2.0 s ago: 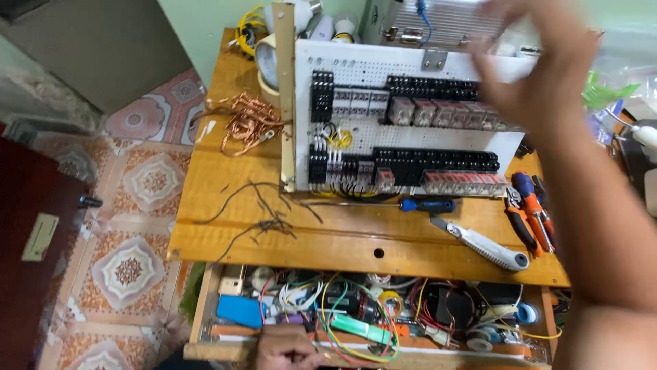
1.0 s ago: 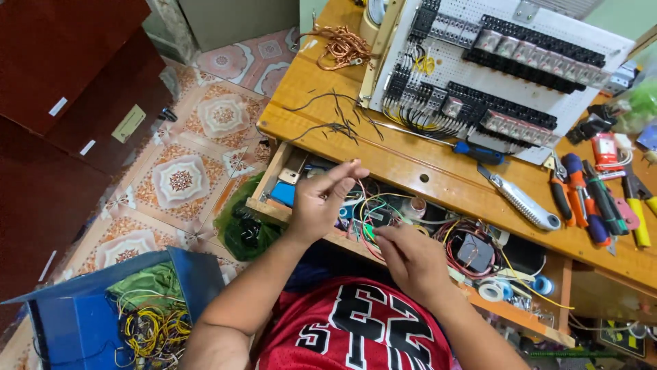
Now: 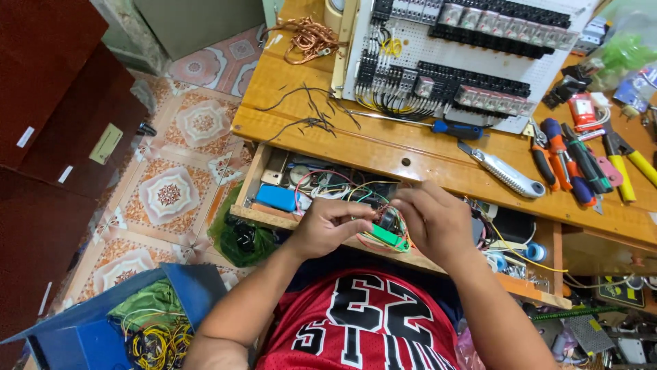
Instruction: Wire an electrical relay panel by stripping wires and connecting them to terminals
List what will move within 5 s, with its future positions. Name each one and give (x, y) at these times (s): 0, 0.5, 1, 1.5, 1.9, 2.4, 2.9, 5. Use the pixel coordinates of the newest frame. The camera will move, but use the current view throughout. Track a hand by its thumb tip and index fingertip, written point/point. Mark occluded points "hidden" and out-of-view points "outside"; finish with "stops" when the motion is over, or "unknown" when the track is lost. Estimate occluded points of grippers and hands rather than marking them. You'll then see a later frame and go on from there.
black wire with stripped copper end: (384, 209) (381, 212) (380, 207) (377, 203) (372, 200) (376, 203) (377, 203) (352, 199)
left hand: (366, 221)/(374, 209) (368, 223)/(375, 210) (374, 215)/(377, 196) (373, 212)/(374, 190) (354, 212)/(361, 186) (356, 215)/(367, 197) (351, 211)/(365, 200) (333, 197)/(332, 191)
right hand: (395, 204)/(391, 198) (394, 217)/(387, 207) (389, 224)/(383, 218) (378, 226)/(372, 216) (376, 220)/(371, 211) (381, 205)/(377, 202) (382, 204)/(376, 202) outside

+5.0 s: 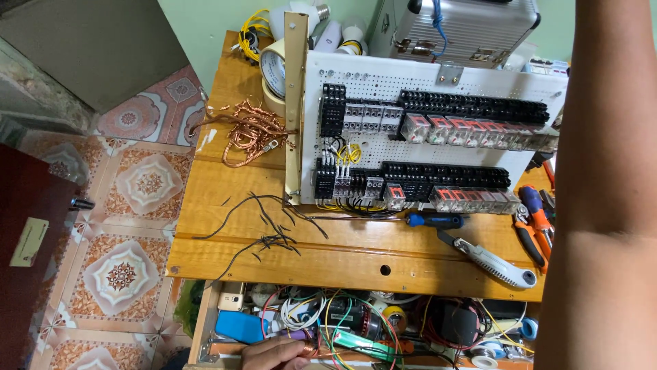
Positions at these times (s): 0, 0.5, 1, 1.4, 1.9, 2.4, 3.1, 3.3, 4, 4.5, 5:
black wire with stripped copper end: (334, 354) (334, 352) (330, 360) (356, 359) (440, 360) (433, 320) (410, 312) (412, 311) (418, 306) (412, 310) (413, 307)
left hand: (310, 357)/(308, 345) (310, 356)/(307, 344) (310, 368)/(313, 356) (334, 361)/(337, 349) outside/(424, 366) (411, 321)/(419, 318) (406, 307)/(405, 303) (411, 311)/(407, 298) (418, 319)/(402, 276) (407, 305)/(409, 288) (409, 297)/(412, 286)

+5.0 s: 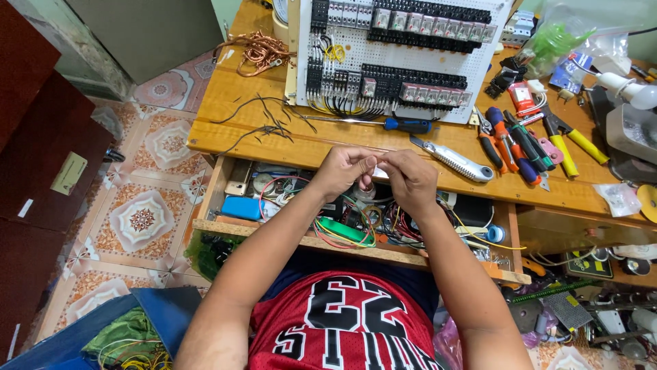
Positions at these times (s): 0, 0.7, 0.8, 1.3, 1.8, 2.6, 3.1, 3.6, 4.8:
black wire with stripped copper end: (377, 157) (377, 158) (375, 160) (377, 162) (379, 157) (376, 152) (373, 167) (372, 160) (369, 173)
left hand: (377, 158)/(381, 156) (372, 154)/(374, 149) (371, 155)/(374, 151) (372, 152)/(375, 150) (375, 152)/(378, 150) (370, 145)/(370, 145) (371, 164)/(372, 166) (373, 155)/(376, 154) (369, 178)/(372, 169)
right hand: (379, 161)/(377, 158) (378, 161)/(380, 148) (377, 163)/(377, 149) (382, 159)/(379, 151) (383, 157)/(382, 150) (376, 160)/(370, 157) (381, 160)/(376, 157) (370, 170)/(371, 166) (377, 176)/(376, 171)

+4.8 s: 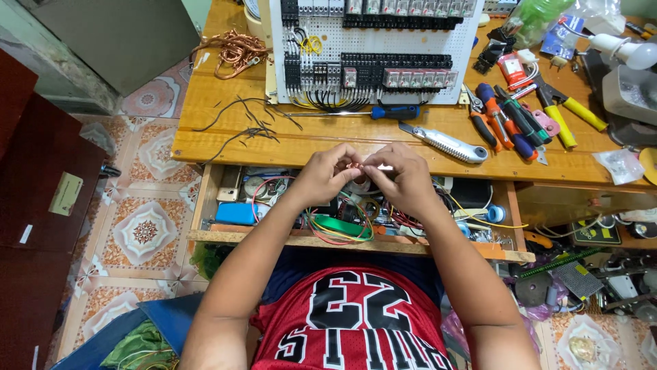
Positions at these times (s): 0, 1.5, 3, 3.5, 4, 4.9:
black wire with stripped copper end: (359, 166) (352, 179) (591, 205) hidden hidden outside
left hand: (359, 172)/(362, 163) (293, 167)/(307, 179) (504, 141)/(498, 136) unknown
right hand: (368, 169)/(366, 164) (393, 180)/(390, 178) outside unknown

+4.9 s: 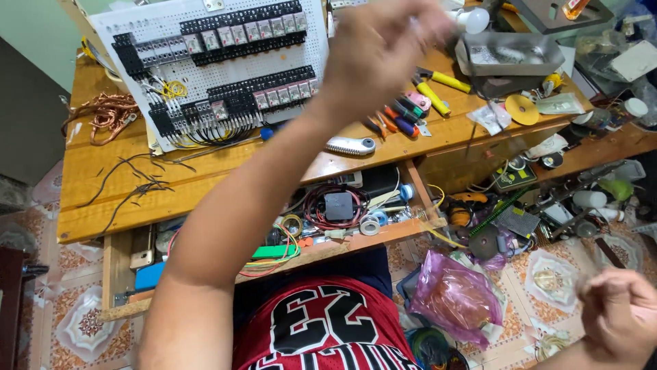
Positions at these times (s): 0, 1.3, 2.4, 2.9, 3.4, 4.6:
black wire with stripped copper end: (518, 159) (515, 170) (511, 188) (452, 181) (502, 208) (506, 224)
left hand: (440, 24)/(445, 21) (504, 167)/(487, 162) (455, 180)/(440, 188) (447, 179)/(441, 181) (490, 208)/(492, 203) (502, 230)/(504, 220)
right hand: (612, 274)/(600, 280) (530, 170)/(521, 174) (588, 193)/(574, 198) (449, 202)/(461, 179) (541, 218)/(509, 203) (527, 222)/(518, 225)

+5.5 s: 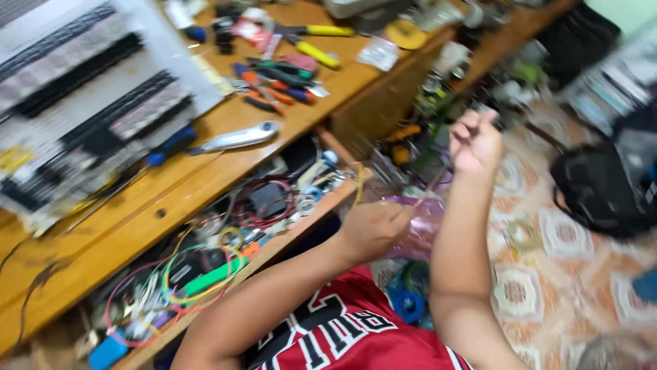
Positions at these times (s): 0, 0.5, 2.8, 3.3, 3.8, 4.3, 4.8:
black wire with stripped copper end: (435, 183) (435, 155) (472, 135) (450, 188) (472, 226) (452, 217) (430, 187)
left hand: (405, 222)/(409, 213) (386, 171)/(383, 169) (438, 125)/(433, 124) (445, 170)/(436, 163) (434, 213)/(442, 201) (450, 226)/(449, 221) (433, 182)/(429, 183)
right hand: (493, 108)/(484, 118) (501, 137)/(496, 140) (510, 179)/(501, 138) (462, 185)/(459, 189) (494, 199)/(492, 190) (454, 192)/(457, 192) (432, 187)/(436, 172)

